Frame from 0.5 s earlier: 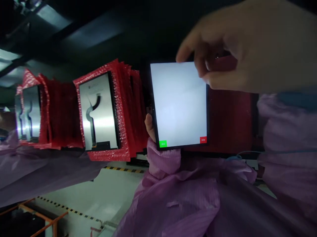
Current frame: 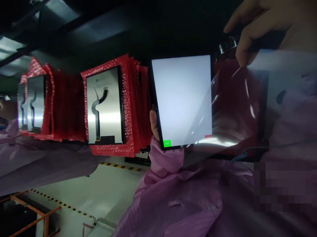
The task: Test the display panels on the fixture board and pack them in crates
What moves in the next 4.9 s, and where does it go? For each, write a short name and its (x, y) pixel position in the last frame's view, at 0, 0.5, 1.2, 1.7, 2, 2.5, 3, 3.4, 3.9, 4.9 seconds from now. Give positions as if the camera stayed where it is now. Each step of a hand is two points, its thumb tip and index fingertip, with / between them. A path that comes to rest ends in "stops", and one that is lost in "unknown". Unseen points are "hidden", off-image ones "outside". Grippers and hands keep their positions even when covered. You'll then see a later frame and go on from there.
display panel with black flex cable: (186, 102) (184, 101) (218, 112) (218, 116) (218, 114) (251, 108) (217, 110) (217, 113) stops
orange flex test cable: hidden hidden (177, 90) (177, 90) (177, 90) (177, 90) (177, 90) (178, 100) (185, 108) (176, 97)

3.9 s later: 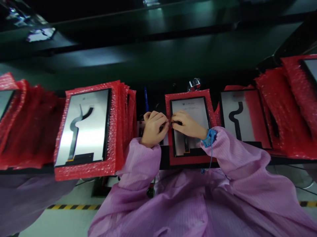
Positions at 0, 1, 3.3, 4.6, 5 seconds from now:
orange flex test cable: (167, 123) (159, 114) (154, 101) stops
metal tally counter: (194, 84) (194, 84) (193, 87) (204, 85) (204, 86)
left hand: (168, 121)/(167, 126) (154, 116)/(158, 116) (77, 165)/(59, 168) unknown
right hand: (171, 124)/(173, 128) (175, 116)/(177, 124) (190, 94)/(193, 77) (208, 91)/(211, 68) (217, 141)/(225, 135)

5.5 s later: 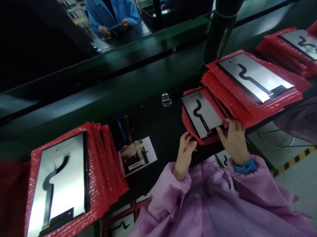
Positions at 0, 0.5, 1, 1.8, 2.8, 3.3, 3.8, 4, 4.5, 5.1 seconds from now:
display panel with black flex cable: (203, 114) (207, 121) (186, 139) (184, 138) (173, 136) stops
red bubble wrap sleeve: (204, 117) (208, 126) (183, 145) (180, 142) (173, 138) stops
blue marker pen: (121, 130) (121, 130) (121, 130) (121, 130) (120, 127) (193, 154) (202, 141) (191, 150) (192, 152) (191, 156)
small blue pen cap: hidden hidden hidden hidden hidden (182, 168) (157, 169) (171, 167) (170, 166) (174, 172)
left hand: (196, 141)/(189, 132) (192, 131)/(192, 134) (159, 139)/(165, 135) (156, 137)/(156, 134) (119, 134)/(120, 132) (183, 169)/(186, 173) (157, 170)/(162, 176) (170, 168)/(173, 166) (169, 168)/(172, 165) (175, 174)/(178, 168)
right hand: (218, 128)/(221, 121) (224, 125)/(223, 121) (207, 137)/(204, 132) (199, 135)/(199, 134) (183, 140)/(182, 137) (183, 151)/(186, 165) (187, 140)/(185, 147) (179, 148)/(182, 150) (181, 149)/(188, 155) (178, 155)/(188, 162)

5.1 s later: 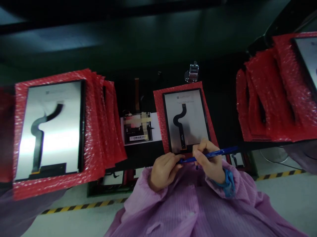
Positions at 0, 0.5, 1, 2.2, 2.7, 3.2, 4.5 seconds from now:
display panel with black flex cable: (309, 63) (309, 63) (309, 63) hidden (305, 83) (288, 83) (288, 83)
red bubble wrap sleeve: (298, 76) (298, 76) (298, 76) hidden (289, 91) (280, 92) (280, 92)
blue marker pen: (211, 155) (216, 153) (222, 151) hidden hidden hidden (204, 113)
small blue pen cap: (180, 161) (181, 160) (184, 159) (262, 112) (252, 109) (242, 105) (180, 120)
stack of panels in red bubble wrap: (278, 92) (278, 92) (278, 92) hidden (274, 102) (271, 100) (271, 100)
left hand: (182, 165)/(185, 158) (182, 163)/(185, 162) (186, 163)/(188, 159) (261, 103)/(265, 110) (266, 93)/(275, 93) (247, 97)/(245, 102) (179, 118)/(182, 127)
right hand: (194, 148)/(201, 157) (196, 145)/(202, 155) (198, 143)/(206, 153) unknown

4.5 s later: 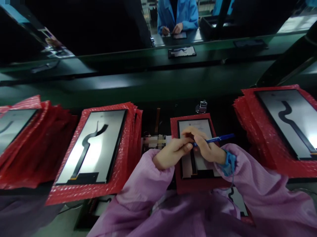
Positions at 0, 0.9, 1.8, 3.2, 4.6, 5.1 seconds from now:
orange flex test cable: (158, 119) (158, 119) (159, 115) (169, 140) (170, 141) (162, 139)
blue marker pen: (214, 140) (148, 111) (145, 119) stops
left hand: (195, 142)/(195, 150) (159, 121)/(156, 115) (161, 113)/(162, 115) (175, 141)/(171, 146) (175, 135)/(173, 142) (158, 155)/(160, 148)
right hand: (194, 136)/(181, 137) (187, 152)/(190, 131) (186, 153)/(192, 125) (176, 144)/(179, 147) (175, 147)/(178, 147) (193, 127)/(186, 129)

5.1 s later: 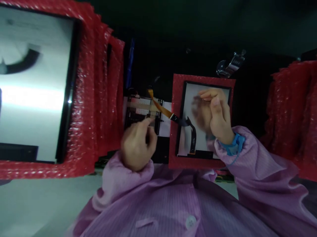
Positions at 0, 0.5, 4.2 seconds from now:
display panel with black flex cable: (204, 120) (204, 120) (180, 115)
left hand: (150, 128)/(154, 119) (156, 133)/(160, 121) (137, 125)/(150, 112)
right hand: (216, 100)/(200, 100) (224, 99)/(210, 99) (284, 53)/(262, 55)

